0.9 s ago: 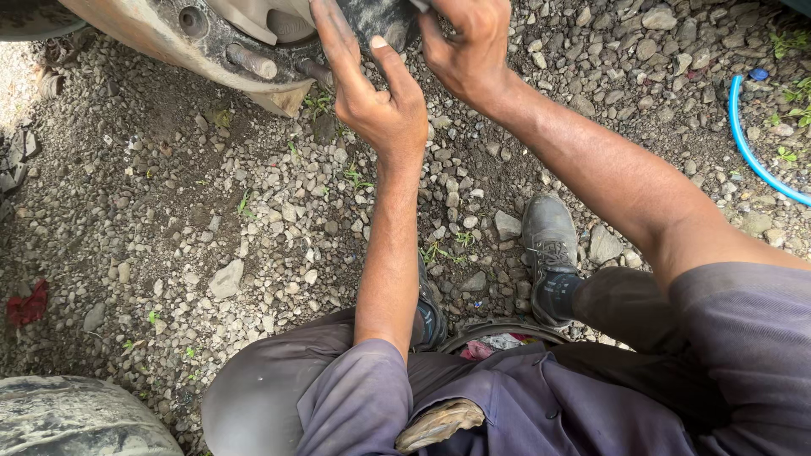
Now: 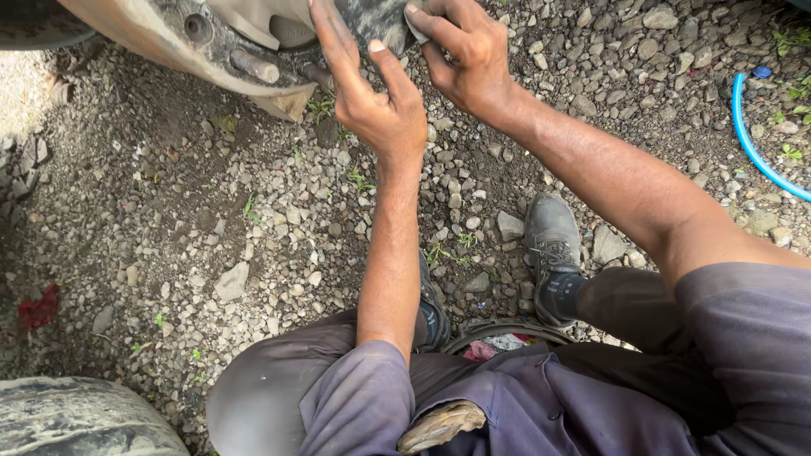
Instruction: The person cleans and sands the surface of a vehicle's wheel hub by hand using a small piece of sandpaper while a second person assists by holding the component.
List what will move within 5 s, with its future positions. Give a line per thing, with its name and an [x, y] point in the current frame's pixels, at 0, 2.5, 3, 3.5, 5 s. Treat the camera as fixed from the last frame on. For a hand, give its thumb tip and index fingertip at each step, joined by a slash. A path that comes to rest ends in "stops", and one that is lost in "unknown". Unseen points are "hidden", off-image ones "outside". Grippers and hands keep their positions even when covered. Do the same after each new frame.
small gray piece of sandpaper: [417, 24] [396, 45] [412, 42] [433, 37] [453, 37]
left hand: [369, 47]/[313, 9] [364, 54]/[321, 13] [362, 54]/[333, 14] [364, 58]/[330, 19] [374, 62]/[323, 14]
right hand: [428, 34]/[409, 7] [432, 29]/[404, 39] [448, 30]/[420, 37] [430, 25]/[422, 41] [463, 29]/[455, 35]

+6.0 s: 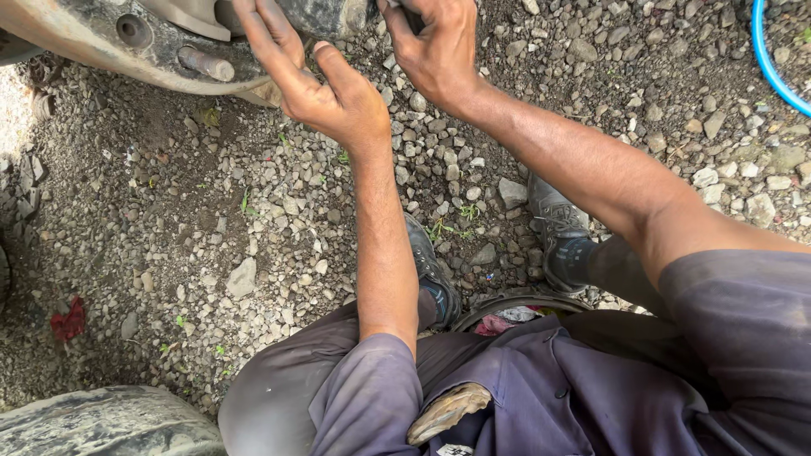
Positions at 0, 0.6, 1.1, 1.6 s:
small gray piece of sandpaper: [408, 18] [402, 75] [416, 56] [404, 70]
right hand: outside/[412, 6] outside/[388, 19] outside outside/[400, 11]

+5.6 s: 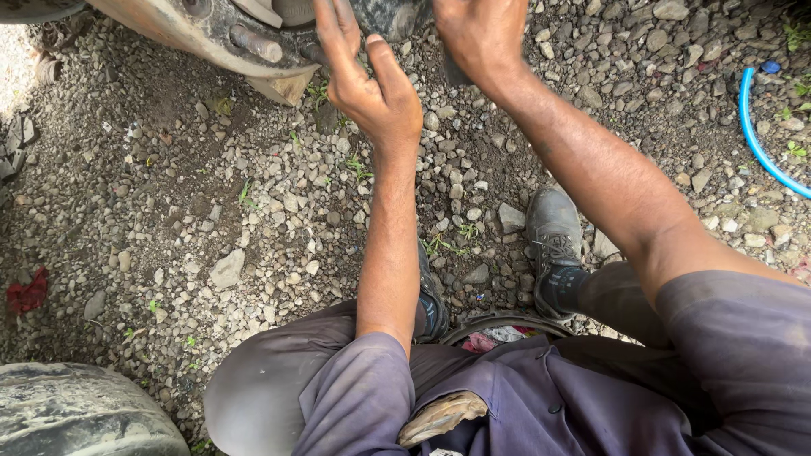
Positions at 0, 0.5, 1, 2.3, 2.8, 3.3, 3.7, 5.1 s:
small gray piece of sandpaper: hidden hidden hidden [463, 61] [456, 62] [449, 0] [463, 6] hidden
left hand: [371, 45]/outside [371, 45]/outside [371, 44]/outside [372, 46]/outside [379, 36]/[313, 7] [380, 28]/[307, 7] [386, 34]/outside [390, 41]/outside

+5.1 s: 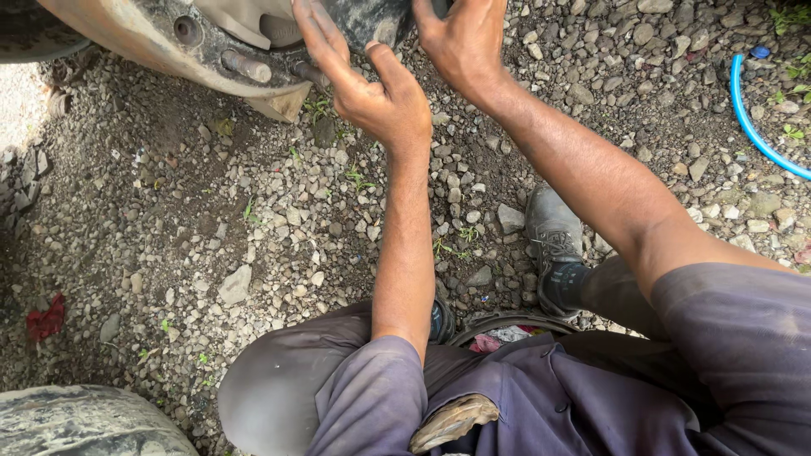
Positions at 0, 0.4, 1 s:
small gray piece of sandpaper: hidden [434, 14] [439, 75]

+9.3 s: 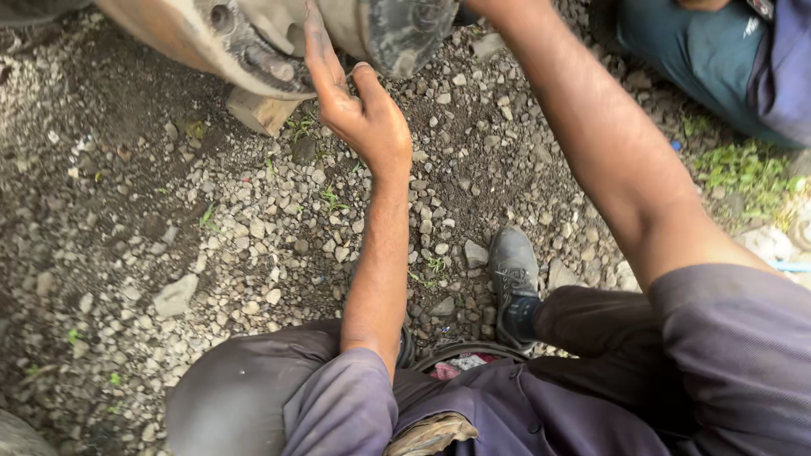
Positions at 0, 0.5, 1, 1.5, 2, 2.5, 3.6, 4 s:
small gray piece of sandpaper: hidden hidden [431, 62] [408, 86] [404, 93] [404, 100] [395, 94] [394, 93]
left hand: [363, 77]/[316, 25] [367, 67]/[318, 23] [333, 53]/[326, 16] [343, 53]/[337, 14] [329, 65]/[324, 57] [391, 93]/[380, 94] [396, 81]/[368, 82] [400, 75]/[373, 82]

